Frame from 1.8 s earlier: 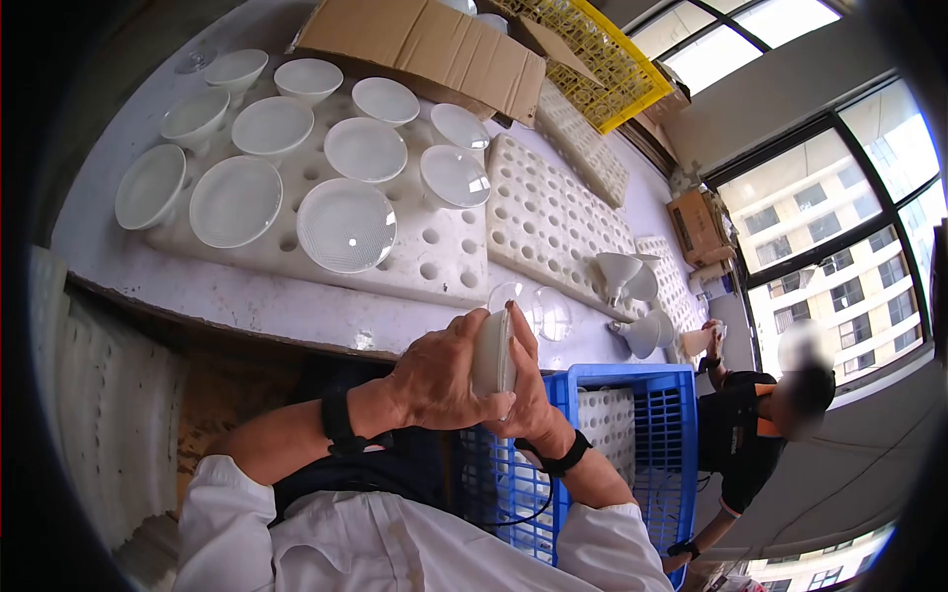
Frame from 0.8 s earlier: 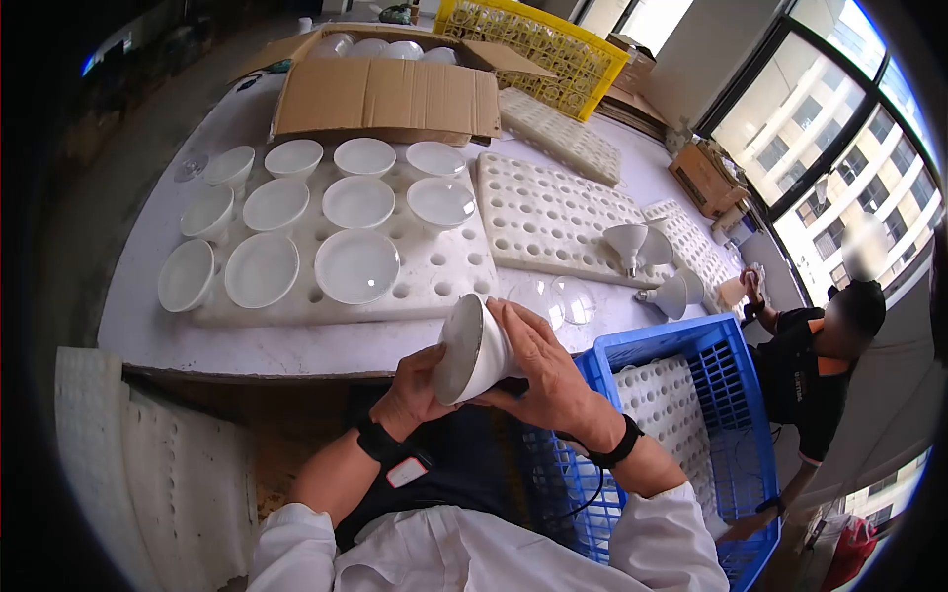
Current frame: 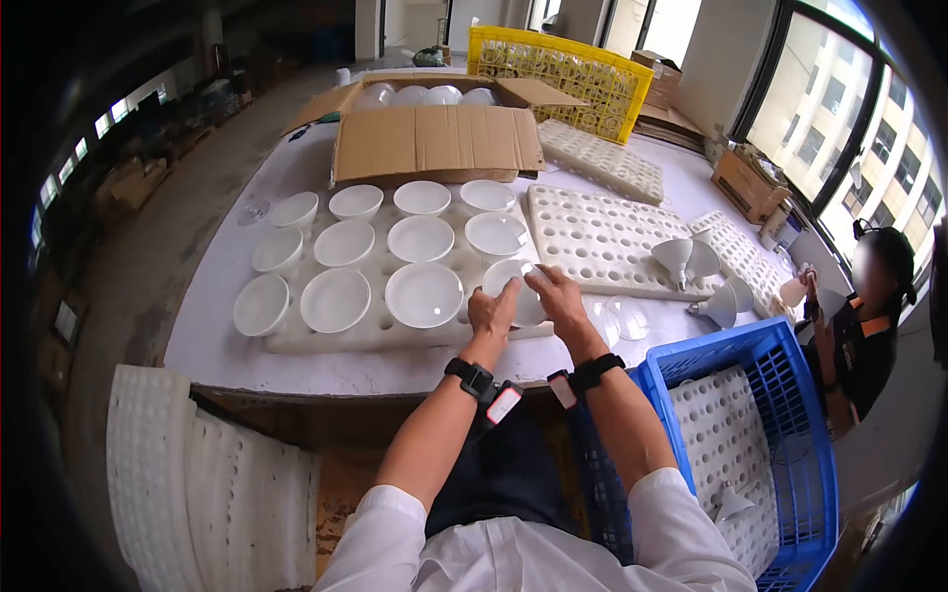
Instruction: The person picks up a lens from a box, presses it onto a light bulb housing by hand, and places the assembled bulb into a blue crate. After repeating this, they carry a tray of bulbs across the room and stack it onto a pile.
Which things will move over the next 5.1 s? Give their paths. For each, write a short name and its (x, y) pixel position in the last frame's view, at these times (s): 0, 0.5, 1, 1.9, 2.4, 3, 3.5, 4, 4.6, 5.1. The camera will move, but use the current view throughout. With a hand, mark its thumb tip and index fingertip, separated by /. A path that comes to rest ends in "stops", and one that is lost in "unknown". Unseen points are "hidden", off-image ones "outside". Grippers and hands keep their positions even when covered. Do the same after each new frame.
white bulb with fitted lens: (515, 292) (513, 287) (513, 287) (488, 355) (462, 300) (197, 343) hidden hidden hidden hidden
white foam tray of bulbs: (400, 269) (400, 269) (377, 274) (363, 312) (325, 321) (164, 400) hidden hidden hidden hidden
left hand: (516, 278)/(504, 279) (413, 398)/(423, 386) (222, 302)/(239, 308) (260, 353)/(266, 345) (220, 362)/(223, 355) (125, 498)/(134, 503) unknown
right hand: (526, 275)/(535, 268) (565, 274)/(567, 268) (545, 274)/(544, 269) (519, 299)/(516, 305) (473, 256)/(464, 259) (276, 259)/(272, 250) (110, 473)/(111, 475) unknown

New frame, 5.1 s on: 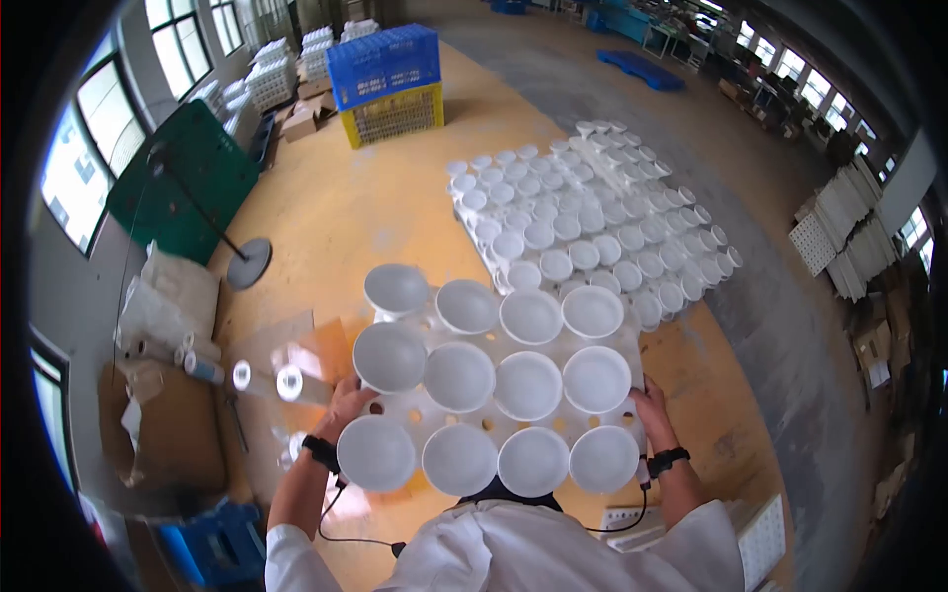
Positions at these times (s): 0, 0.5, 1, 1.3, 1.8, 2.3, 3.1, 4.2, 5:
white bulb with fitted lens: (604, 459) (522, 266) (501, 197) (513, 185) (539, 172) (558, 179) (558, 198) hidden hidden
white foam tray of bulbs: (495, 385) (448, 199) (484, 142) (509, 138) (545, 142) (558, 154) (563, 161) (573, 94) hidden
left hand: (382, 390)/(385, 378) (373, 197)/(376, 197) (441, 124)/(441, 128) (473, 125)/(474, 127) (515, 131)/(517, 133) (531, 143)/(531, 147) (516, 146)/(516, 149) (499, 115)/(524, 123) (373, 346)/(426, 403)
right hand: (628, 391)/(629, 372) (556, 241)/(563, 237) (549, 210)/(560, 211) (556, 203)/(567, 207) (579, 198)/(590, 203) (595, 202)/(605, 207) (587, 213)/(596, 216) (530, 109)/(548, 126) (400, 423)/(471, 451)

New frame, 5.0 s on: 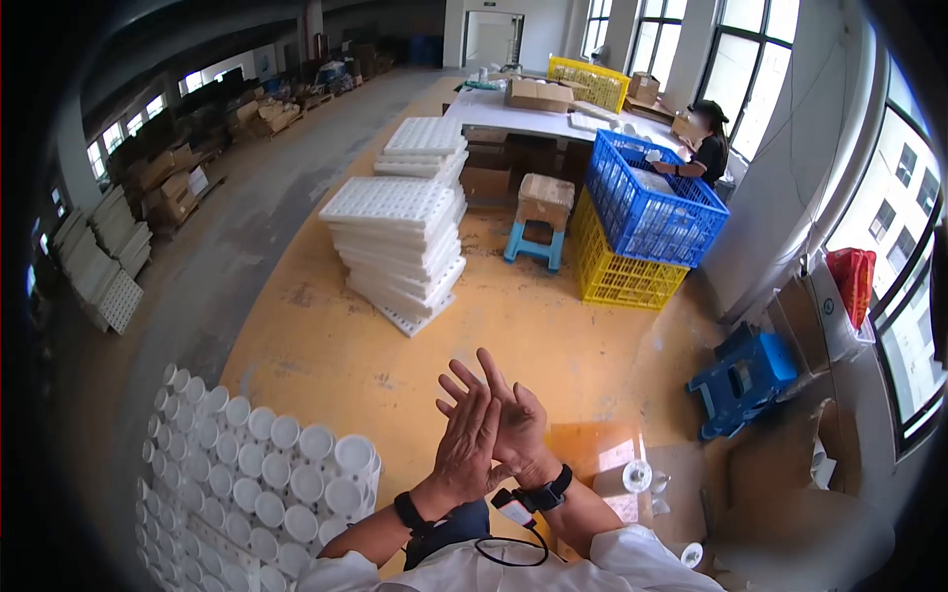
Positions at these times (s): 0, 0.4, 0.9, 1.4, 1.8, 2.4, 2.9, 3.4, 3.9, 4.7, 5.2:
white perforated foam tray: (424, 136) (424, 136) (424, 136) (424, 136) (430, 130) (510, 128) (530, 136) stops
left hand: (522, 470)/(495, 399) (560, 283)/(550, 244) (517, 186)/(516, 182) (449, 158)/(444, 172) (437, 145)/(433, 147) (478, 122)/(480, 127) (493, 126)/(494, 131) (499, 115)/(492, 115) (525, 117)/(521, 114) stops
right hand: (521, 378)/(480, 350) (577, 227)/(563, 217) (537, 160)/(527, 164) (562, 176)/(563, 180) (547, 158)/(547, 163) (542, 138)/(545, 141) (571, 132)/(575, 135) (583, 100)/(586, 99) (556, 81)/(554, 73) (556, 93)/(552, 87) (561, 73)/(563, 71)

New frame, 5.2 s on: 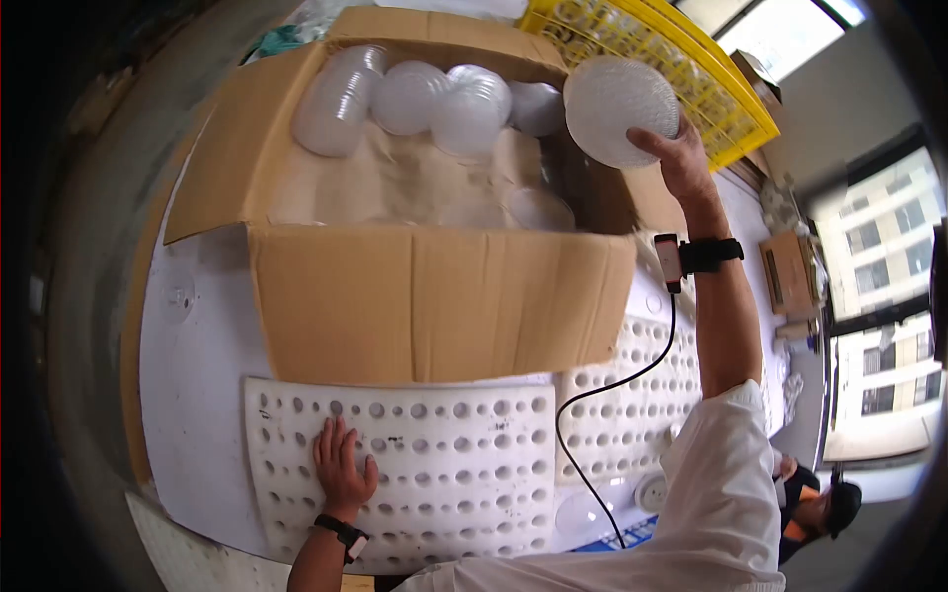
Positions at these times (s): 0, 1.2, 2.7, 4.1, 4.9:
stack of clear lenses: (619, 111) (599, 511) (590, 501) stops
white cone bulb housing: (652, 493) (652, 493) (658, 490) (455, 588) outside
clear round lens: hidden hidden hidden (596, 502) outside
left hand: (368, 459)/(354, 433) (609, 514)/(577, 485) (582, 522)/(552, 490) outside/(461, 581) outside/(470, 591)
right hand: (634, 139)/(643, 102) (611, 532)/(619, 501) (652, 505)/(657, 489) (587, 521)/(616, 482) outside

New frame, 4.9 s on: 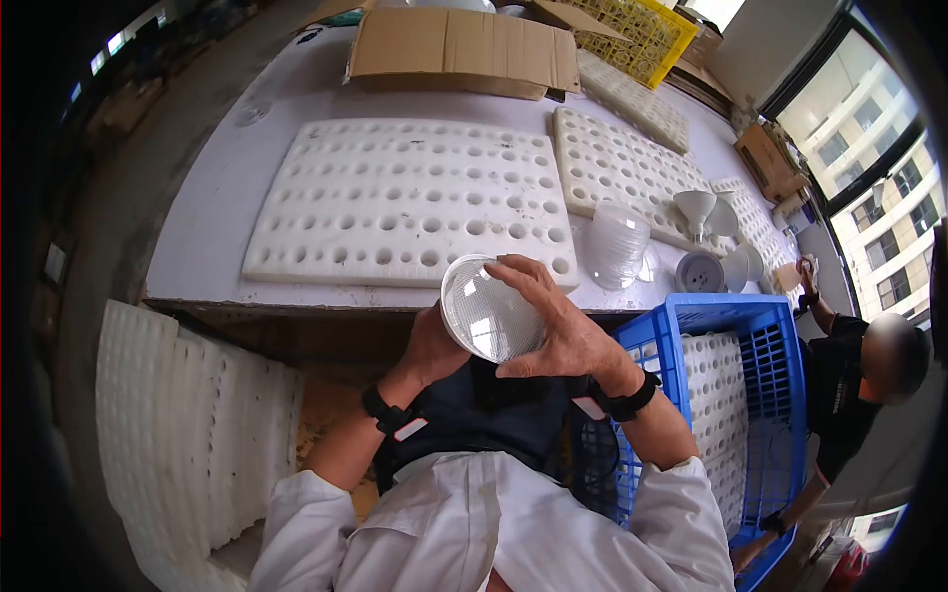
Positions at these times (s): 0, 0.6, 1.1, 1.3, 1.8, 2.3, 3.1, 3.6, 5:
white cone bulb housing: (486, 311) (494, 313) (505, 294) (501, 286) (503, 292) (512, 304) (496, 274) (501, 282) (292, 125)
clear round lens: (493, 309) (510, 309) (526, 285) (517, 279) (518, 285) (524, 298) (496, 251) (492, 275) (291, 121)
left hand: (489, 330)/(481, 292) (493, 338)/(483, 302) (508, 330)/(494, 267) (531, 316)/(490, 245) (525, 319)/(493, 248) (528, 313)/(505, 250) (446, 244)/(495, 240) (460, 269)/(505, 269) (288, 111)/(286, 121)
right hand: (503, 378)/(491, 265) (508, 381)/(503, 272) (514, 337)/(518, 245) (507, 329)/(515, 238) (501, 331)/(520, 249) (503, 344)/(521, 261) (496, 307)/(543, 208) (508, 320)/(568, 220) (643, 221)/(655, 192)

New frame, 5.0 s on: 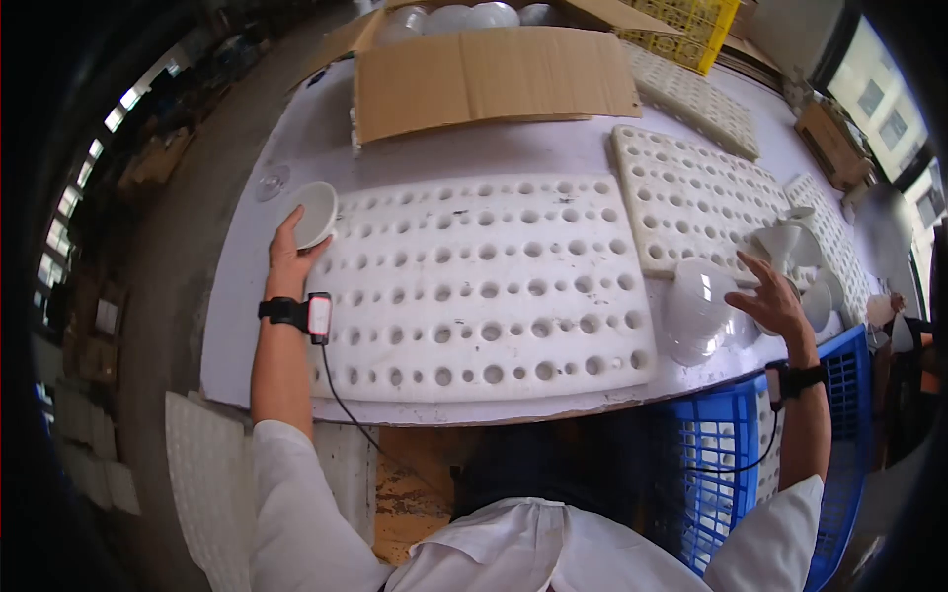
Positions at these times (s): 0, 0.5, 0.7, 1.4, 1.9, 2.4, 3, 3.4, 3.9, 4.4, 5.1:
clear round lens: hidden hidden hidden hidden hidden (847, 357) (852, 384) (863, 448) (859, 445) (832, 404) (784, 407)
white cone bulb housing: (776, 308) (776, 308) (776, 308) (776, 308) (776, 308) (776, 308) (776, 308) (771, 299) (771, 298) (779, 343) (754, 387)
left hand: (299, 204)/(303, 208) (337, 299)/(317, 288) unknown
right hand: (729, 300)/(741, 254) (707, 299)/(710, 258) unknown

